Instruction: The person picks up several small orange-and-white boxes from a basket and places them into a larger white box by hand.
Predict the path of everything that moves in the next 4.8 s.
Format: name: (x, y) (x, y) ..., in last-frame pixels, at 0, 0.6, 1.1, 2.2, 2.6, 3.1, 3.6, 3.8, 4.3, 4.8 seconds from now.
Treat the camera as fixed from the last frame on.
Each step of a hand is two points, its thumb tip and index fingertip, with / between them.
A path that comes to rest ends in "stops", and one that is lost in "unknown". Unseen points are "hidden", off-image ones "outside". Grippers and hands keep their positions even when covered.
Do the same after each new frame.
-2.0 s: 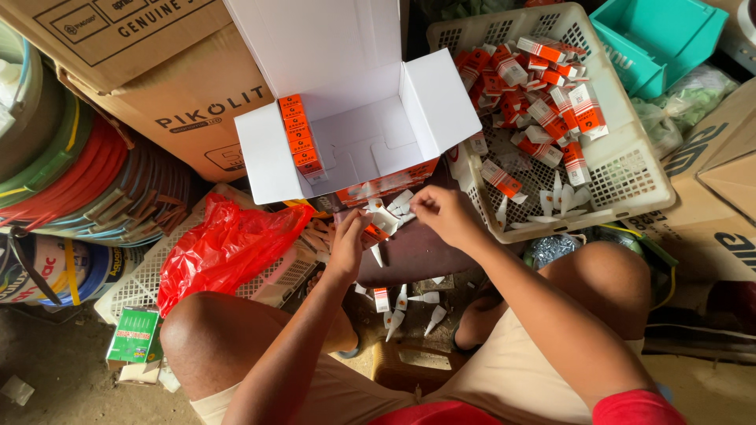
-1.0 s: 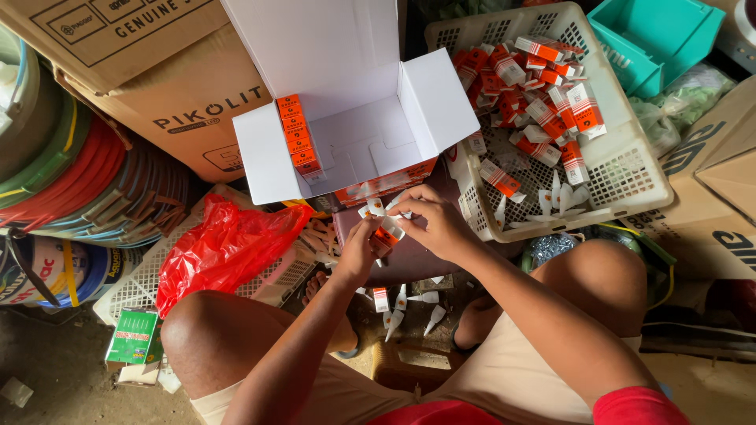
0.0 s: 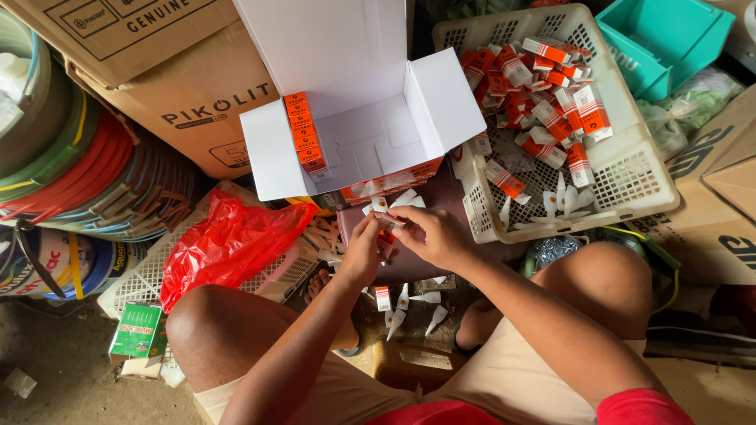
small orange-and-white box: (385, 237) (386, 234) (386, 229) (388, 230) (385, 223) (381, 219) (335, 186) (316, 165) stops
left hand: (389, 228)/(393, 232) (387, 228)/(392, 235) (385, 223)/(394, 229) (392, 224)/(400, 230) (376, 211)/(386, 212) (376, 211)/(391, 220) (326, 205)/(331, 182) (266, 173)/(281, 161) (274, 159)/(294, 162) (280, 160)/(294, 163)
right hand: (398, 236)/(391, 219) (400, 231)/(389, 219) (404, 231)/(390, 212) (405, 227)/(387, 210) (398, 227)/(379, 209) (393, 228)/(382, 209) (357, 202)/(354, 181) (340, 181)/(337, 157) (330, 183)/(338, 170) (323, 188)/(335, 163)

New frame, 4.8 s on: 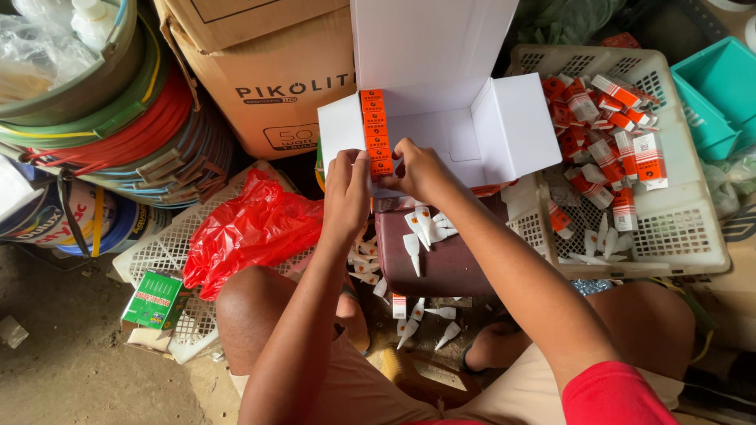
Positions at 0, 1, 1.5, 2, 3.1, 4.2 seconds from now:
small orange-and-white box: (559, 220) (559, 220) (559, 220) (549, 207) (623, 160) (472, 215)
left hand: (364, 159)/(369, 162) (471, 206)/(464, 212) (484, 203)/(479, 209) (479, 198)/(472, 203) (474, 227)/(467, 225) (478, 220)/(469, 228)
right hand: (383, 191)/(398, 167) (459, 300)/(459, 287) (485, 310)/(479, 301) (549, 232)/(544, 228) (625, 193)/(659, 154) (488, 241)/(480, 220)

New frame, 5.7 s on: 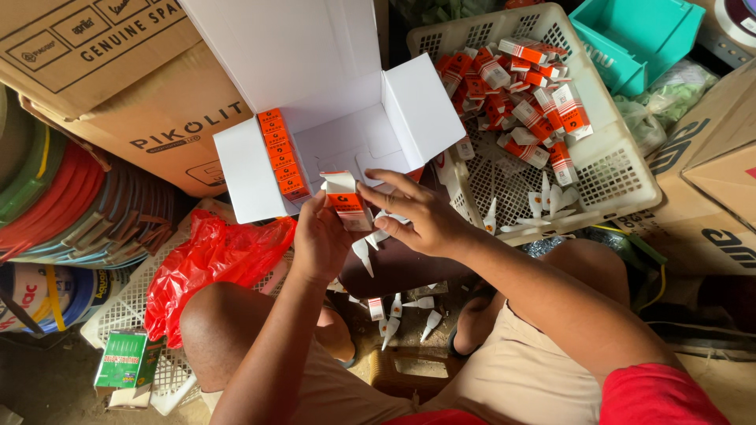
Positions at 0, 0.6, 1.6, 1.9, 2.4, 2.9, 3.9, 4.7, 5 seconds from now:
small orange-and-white box: (347, 203) (328, 199) (338, 208) (349, 212) (370, 234) (374, 237) (363, 228) stops
small white pointed bottle: hidden (366, 223) (374, 232) (373, 258) (400, 206) hidden hidden hidden hidden
left hand: (320, 199)/(361, 192) (307, 199)/(334, 190) (320, 203)/(341, 199) (334, 206)/(344, 205) (369, 219)/(372, 222) (377, 222)/(373, 235) (360, 217)/(367, 220) (360, 215)/(365, 213) (359, 220)/(370, 209)
right hand: (382, 222)/(362, 194) (374, 248)/(381, 239) (391, 235)/(390, 234) (394, 244)/(392, 243) (423, 203)/(418, 197) (396, 219)/(393, 218) (422, 230)/(405, 207) (418, 222)/(420, 225) (418, 223)/(419, 228)

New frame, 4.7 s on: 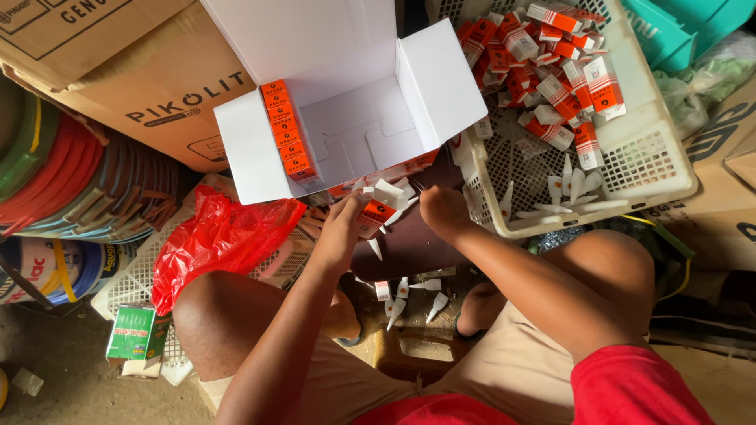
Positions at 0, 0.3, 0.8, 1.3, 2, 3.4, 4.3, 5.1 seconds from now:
small orange-and-white box: (376, 213) (378, 212) (377, 211) (392, 214) (388, 210) (393, 220) (389, 213) (327, 191)
left hand: (371, 201)/(375, 197) (370, 205)/(381, 193) (371, 199)/(370, 194) (388, 209)/(395, 214) (378, 207)/(386, 199) (394, 212)/(396, 215) (374, 199)/(392, 198) (287, 221)/(303, 178)
right hand: (430, 205)/(432, 208) (431, 208)/(432, 212) (430, 209)/(428, 208) (415, 216)/(408, 206) (426, 201)/(425, 180) (401, 214)/(393, 197) (398, 204)/(381, 195) (351, 207)/(343, 180)

